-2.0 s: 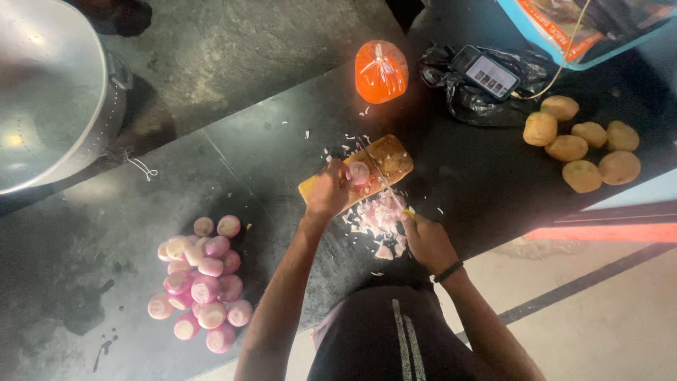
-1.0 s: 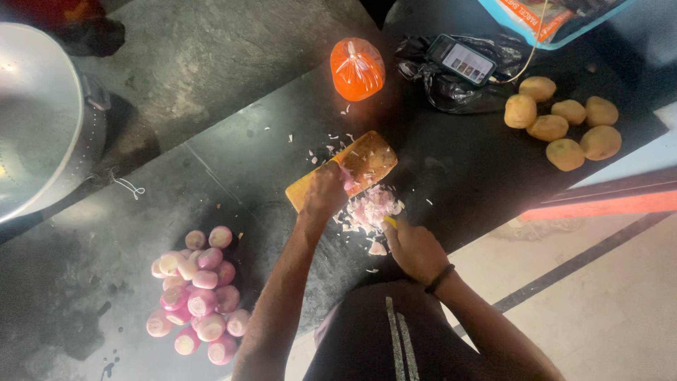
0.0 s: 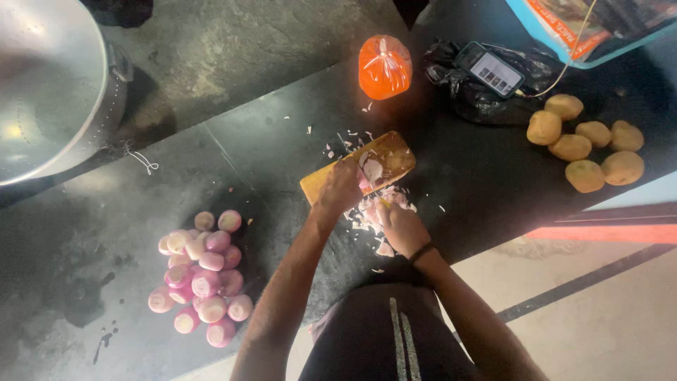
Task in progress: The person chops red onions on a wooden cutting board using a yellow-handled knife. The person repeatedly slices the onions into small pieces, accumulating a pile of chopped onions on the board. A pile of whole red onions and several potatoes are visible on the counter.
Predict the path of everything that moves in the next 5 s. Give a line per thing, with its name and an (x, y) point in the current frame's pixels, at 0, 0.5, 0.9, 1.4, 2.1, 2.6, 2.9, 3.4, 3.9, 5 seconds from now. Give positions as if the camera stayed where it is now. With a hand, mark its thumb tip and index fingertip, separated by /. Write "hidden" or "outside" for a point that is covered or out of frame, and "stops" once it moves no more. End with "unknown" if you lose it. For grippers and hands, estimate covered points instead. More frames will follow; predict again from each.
yellow-handled knife: (372, 187) (372, 192) (370, 191) (358, 177) (396, 194) (391, 187) (385, 191) (379, 195) (378, 193) (400, 186)
left hand: (354, 184)/(355, 174) (353, 184)/(355, 169) (352, 183)/(349, 168) (353, 183)/(347, 166) (364, 177)/(354, 158) (366, 177)/(358, 163) (355, 181)/(355, 164) (352, 184)/(352, 170) (351, 185)/(351, 170) (360, 183)/(365, 163)
right hand: (380, 210)/(387, 215) (387, 216)/(390, 220) (382, 230)/(386, 210) (373, 215)/(379, 207) (409, 215)/(413, 224) (400, 209)/(397, 206) (395, 212)/(397, 208) (397, 222)/(392, 212) (389, 211)/(391, 221) (422, 209)/(426, 233)

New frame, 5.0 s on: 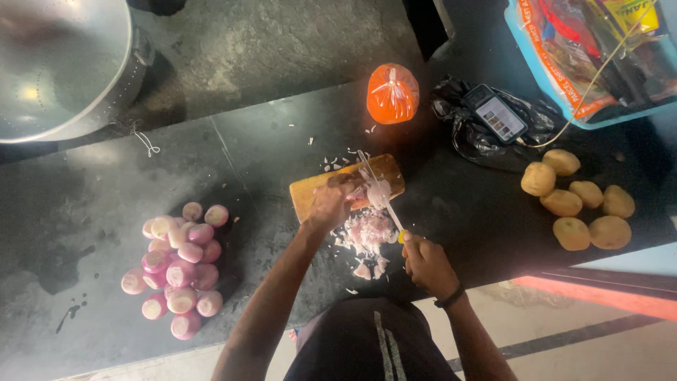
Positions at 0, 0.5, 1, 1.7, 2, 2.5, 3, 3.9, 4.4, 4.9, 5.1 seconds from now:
yellow-handled knife: (389, 208) (366, 204) (361, 214) (402, 180) (390, 227) (361, 233) (362, 237) (381, 227) (375, 216) (370, 217) (374, 226)
peeled red onion: (366, 192) (364, 188) (365, 190) (375, 188) (371, 225) hidden hidden hidden hidden hidden hidden
peeled red onion: (201, 233) (201, 233) (201, 233) (201, 233) (201, 233) (191, 236) (219, 212) (354, 200) stops
peeled red onion: (190, 252) (190, 252) (190, 252) (190, 252) (190, 252) (186, 246) (179, 237) (260, 200) stops
left hand: (352, 200)/(360, 182) (343, 202)/(345, 190) (343, 200)/(343, 189) (351, 195)/(355, 166) (353, 247)/(363, 212) (197, 236)/(188, 223) (200, 216)/(201, 206) (345, 212)/(345, 192) (349, 205)/(346, 190) stops
right hand: (407, 234)/(408, 259) (374, 222)/(381, 233) (371, 228)/(374, 240) (419, 201)/(424, 208) (415, 244)/(421, 253) (381, 261)/(376, 274) (378, 267)/(380, 279) (397, 251)/(394, 257) (392, 246)/(396, 247) (380, 234)/(384, 243) (385, 238)/(387, 247)

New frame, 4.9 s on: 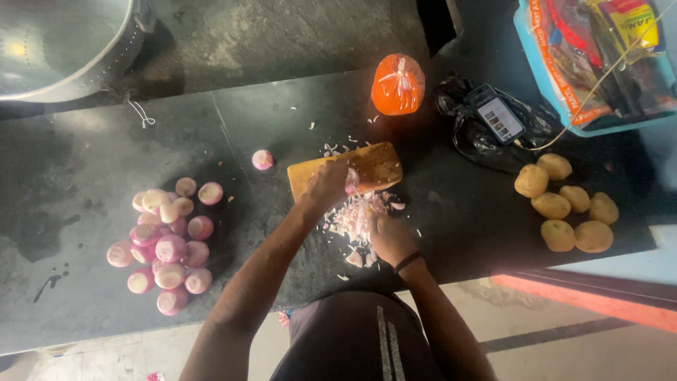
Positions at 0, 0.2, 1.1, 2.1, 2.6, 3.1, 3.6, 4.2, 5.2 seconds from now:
yellow-handled knife: (365, 201) (368, 210) (365, 206) (366, 199) (365, 198) (361, 202) (369, 197) (382, 214) (368, 197)
right hand: (375, 218)/(377, 227) (378, 221)/(380, 232) (375, 225)/(372, 215) (375, 221)/(377, 226) (378, 215)/(384, 227) (371, 223)/(375, 225) (389, 222)/(390, 246) (398, 241)/(394, 266) (382, 215)/(380, 240)

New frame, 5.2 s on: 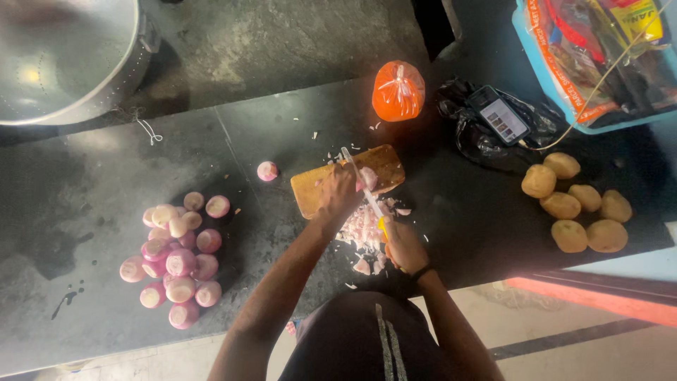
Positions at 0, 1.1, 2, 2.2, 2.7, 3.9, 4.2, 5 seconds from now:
yellow-handled knife: (371, 201) (377, 221) (356, 197) (361, 209) (358, 198) (359, 208) (358, 202) (370, 194)
left hand: (356, 190)/(351, 175) (347, 189)/(347, 179) (339, 189)/(341, 177) (339, 189)/(342, 176) (338, 189)/(344, 179) (335, 189)/(338, 180) (339, 190)/(340, 181) (354, 189)/(336, 161)
right hand: (387, 219)/(386, 244) (387, 244)/(387, 239) (363, 216)/(368, 229) (371, 235)/(371, 234) (366, 216)/(369, 229) (368, 229)/(371, 237) (373, 225)/(373, 230) (386, 220)/(388, 230)

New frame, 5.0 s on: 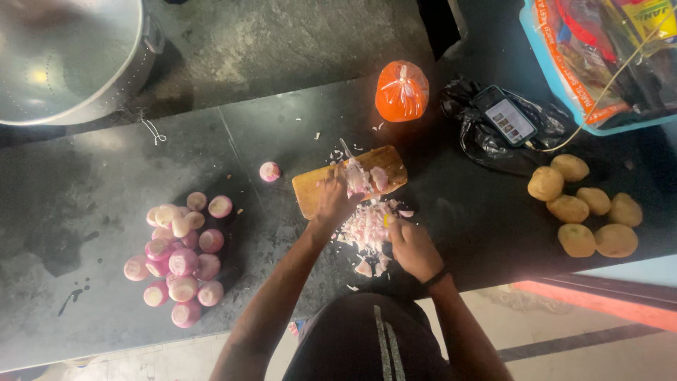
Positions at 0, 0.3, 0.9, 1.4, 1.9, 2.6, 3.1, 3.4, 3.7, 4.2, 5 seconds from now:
yellow-handled knife: (374, 197) (387, 198) (373, 200) (365, 204) (374, 214) (372, 210) (364, 205) (362, 208) (358, 200) (367, 221) (356, 210)
left hand: (359, 191)/(341, 163) (355, 189)/(355, 168) (346, 192)/(349, 181) (365, 178)/(363, 168) (350, 176)/(350, 158) (344, 186)/(352, 182) (342, 189)/(347, 176) (345, 190)/(349, 176) (344, 188)/(351, 174) (346, 186)/(354, 180) (342, 187)/(345, 179)
right hand: (390, 223)/(392, 233) (402, 222)/(404, 236) (385, 216)/(387, 226) (370, 222)/(381, 243) (383, 236)/(382, 248) (383, 243)/(381, 253) (368, 225)/(373, 243) (363, 225)/(368, 244) (360, 215)/(365, 225) (373, 235)/(375, 260) (352, 231)/(362, 241)

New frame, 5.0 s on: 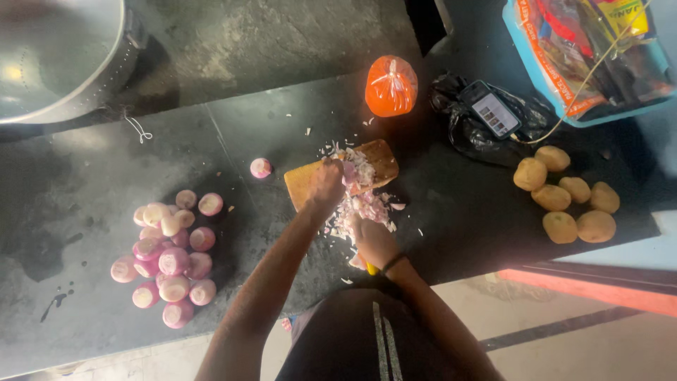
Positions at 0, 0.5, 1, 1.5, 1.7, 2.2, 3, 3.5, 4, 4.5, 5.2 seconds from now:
yellow-handled knife: (351, 201) (355, 199) (379, 198) (373, 199) (361, 189) (367, 202) (360, 200) (358, 193) (387, 198) (371, 211) (380, 208)
peeled red onion: (354, 171) (354, 169) (358, 174) (358, 177) (355, 175) (358, 173) (357, 169) (357, 169) (368, 202) hidden hidden
peeled red onion: (260, 168) (260, 168) (260, 168) (260, 168) (260, 168) (260, 168) (260, 168) (260, 168) (260, 168) (260, 165) (349, 175)
left hand: (336, 180)/(339, 172) (337, 182)/(338, 169) (352, 177)/(359, 164) (345, 181)/(348, 173) (341, 183)/(343, 176) (341, 184)/(346, 180) (339, 189)/(344, 178) (337, 184)/(342, 177) (349, 202)/(362, 175) (287, 161)/(286, 159) (354, 179)/(344, 160)
right hand: (349, 222)/(358, 232) (364, 229)/(358, 213) (390, 222)/(390, 242) (387, 215)/(393, 231) (370, 206)/(374, 217) (377, 213)/(376, 217) (366, 215)/(369, 229) (363, 204)/(367, 222) (408, 219)/(413, 225) (387, 236)/(386, 253) (390, 235)/(387, 245)

